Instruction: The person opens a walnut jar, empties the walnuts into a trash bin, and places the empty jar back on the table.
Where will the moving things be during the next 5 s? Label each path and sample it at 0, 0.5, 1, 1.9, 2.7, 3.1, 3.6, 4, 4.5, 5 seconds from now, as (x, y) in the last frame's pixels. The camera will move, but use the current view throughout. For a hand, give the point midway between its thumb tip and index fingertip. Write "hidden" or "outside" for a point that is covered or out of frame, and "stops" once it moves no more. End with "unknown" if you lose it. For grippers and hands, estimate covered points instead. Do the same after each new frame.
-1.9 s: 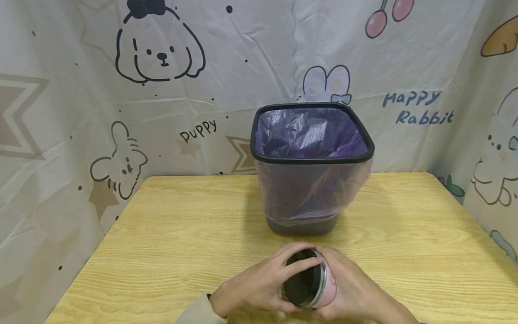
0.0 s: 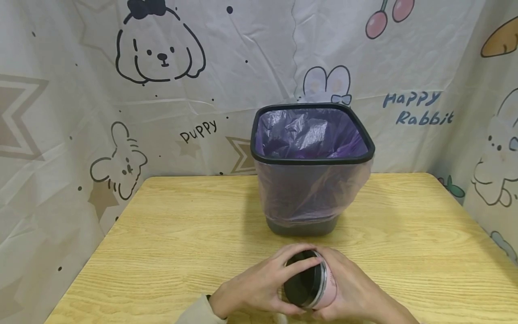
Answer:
round black jar lid: (303, 279) (303, 278) (301, 280) (301, 281) (301, 280) (299, 284) (297, 289) stops
left hand: (311, 282) (310, 280) (310, 282) (310, 284) (310, 282) (307, 284) (302, 290) (300, 290) (295, 286) (295, 287)

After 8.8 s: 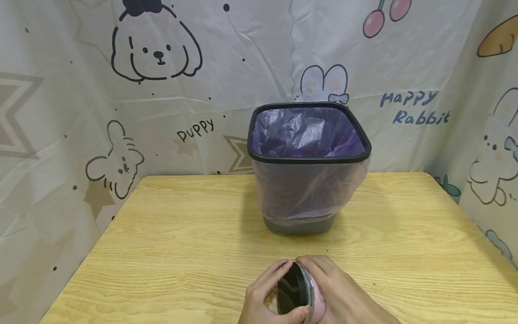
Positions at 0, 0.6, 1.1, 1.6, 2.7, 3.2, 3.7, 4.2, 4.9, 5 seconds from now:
left hand: (299, 279) (301, 284) (304, 295) (302, 292) (294, 290) stops

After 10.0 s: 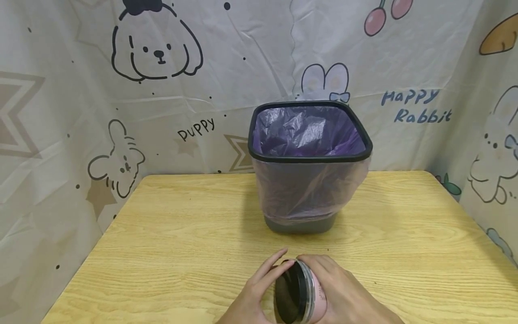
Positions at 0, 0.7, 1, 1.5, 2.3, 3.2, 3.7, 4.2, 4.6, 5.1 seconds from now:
clear walnut jar with pink label: (314, 293) (314, 293) (314, 293) (313, 293) (312, 292) (306, 290) stops
round black jar lid: (291, 293) (290, 293) (290, 293) (290, 292) (286, 291) (270, 276) (256, 269) (261, 278) (262, 286) (263, 291)
left hand: (293, 289) (292, 289) (292, 289) (292, 287) (291, 285) (279, 269) (266, 263) (269, 273) (271, 279) (272, 283)

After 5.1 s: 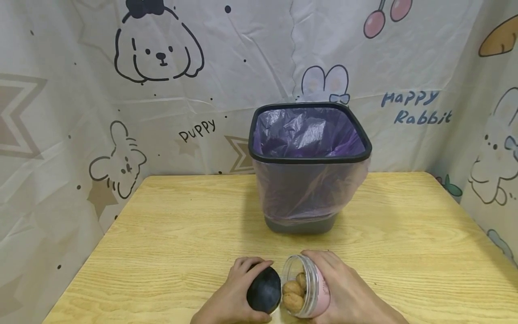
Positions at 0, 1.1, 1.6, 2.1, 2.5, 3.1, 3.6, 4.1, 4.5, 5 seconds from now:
clear walnut jar with pink label: (307, 287) (307, 284) (308, 283) (308, 282) (312, 280) (319, 279) (335, 261) (354, 242) (368, 229) (382, 210)
left hand: (272, 283) (275, 283) (254, 239) (240, 169) (251, 143) (260, 134) stops
right hand: (299, 281) (302, 279) (302, 278) (302, 277) (307, 275) (315, 273) (331, 258) (347, 242) (361, 230) (374, 214)

